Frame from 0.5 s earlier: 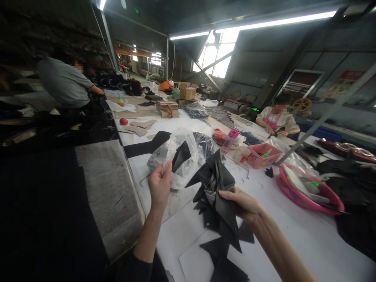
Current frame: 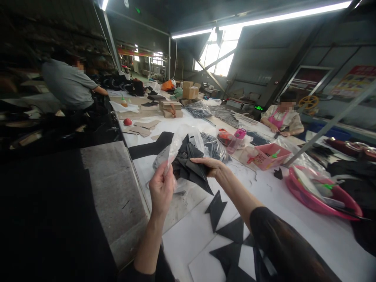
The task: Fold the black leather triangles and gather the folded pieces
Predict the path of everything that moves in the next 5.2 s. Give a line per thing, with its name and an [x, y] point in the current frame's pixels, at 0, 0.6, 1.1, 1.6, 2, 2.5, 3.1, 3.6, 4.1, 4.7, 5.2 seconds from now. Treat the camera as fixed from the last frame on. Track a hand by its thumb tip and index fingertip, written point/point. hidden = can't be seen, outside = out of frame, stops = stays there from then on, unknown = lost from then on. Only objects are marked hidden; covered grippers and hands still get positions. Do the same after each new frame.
bunch of folded black leather triangles: [189, 163] [177, 157] [181, 159] hidden hidden hidden hidden hidden hidden hidden hidden
folded black leather piece: [216, 208] [216, 208] [216, 208] [218, 209] [215, 210] [211, 204] [236, 230] [234, 232] [238, 239] [227, 232] [230, 253]
folded black leather piece: [238, 197] [238, 197] [238, 197] [238, 197] [238, 197] [227, 194] [237, 191] [253, 239] [282, 267] outside outside
folded black leather piece: [233, 230] [233, 230] [233, 230] [233, 230] [233, 230] [233, 230] [236, 249] [230, 252] [228, 257] [222, 253] outside
folded black leather piece: [258, 238] [258, 238] [258, 238] [258, 238] [258, 238] [258, 238] [258, 238] [264, 252] outside outside outside
folded black leather piece: [231, 261] [231, 261] [231, 261] [231, 261] [231, 261] [231, 261] [231, 261] [231, 261] [231, 261] outside outside
left hand: [172, 166]/[171, 158] [160, 160]/[161, 153] [160, 190]/[150, 176] [219, 209]/[213, 200] [218, 210]/[212, 201] [216, 199]/[208, 202] [235, 238]/[234, 227] [236, 239]/[233, 225] [238, 246]/[234, 233] [229, 236]/[225, 230] [232, 269]/[227, 252]
right hand: [188, 161]/[190, 164] [180, 154]/[187, 157] [207, 164]/[204, 162] [233, 239]/[229, 218] [236, 228]/[235, 222] [231, 195]/[232, 188] [237, 191]/[241, 191] [264, 255]/[253, 232] outside/[285, 276] outside outside

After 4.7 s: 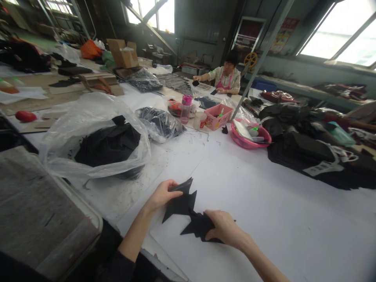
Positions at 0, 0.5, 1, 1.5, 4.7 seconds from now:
folded black leather piece: [183, 190] [189, 202] [197, 213] [156, 185] hidden
folded black leather piece: [201, 222] [214, 211] [208, 207] [176, 173] hidden
folded black leather piece: [179, 206] [189, 222] [196, 226] [167, 197] hidden
folded black leather piece: [207, 230] [217, 219] [211, 211] [176, 182] hidden
folded black leather piece: [194, 227] [213, 235] [203, 232] [172, 200] hidden
left hand: [182, 192]/[180, 189] [189, 213]/[185, 203] [196, 202]/[197, 211] [169, 199]/[172, 204] outside
right hand: [208, 236]/[209, 223] [210, 212]/[205, 212] [204, 211]/[203, 204] [158, 175]/[159, 170] outside

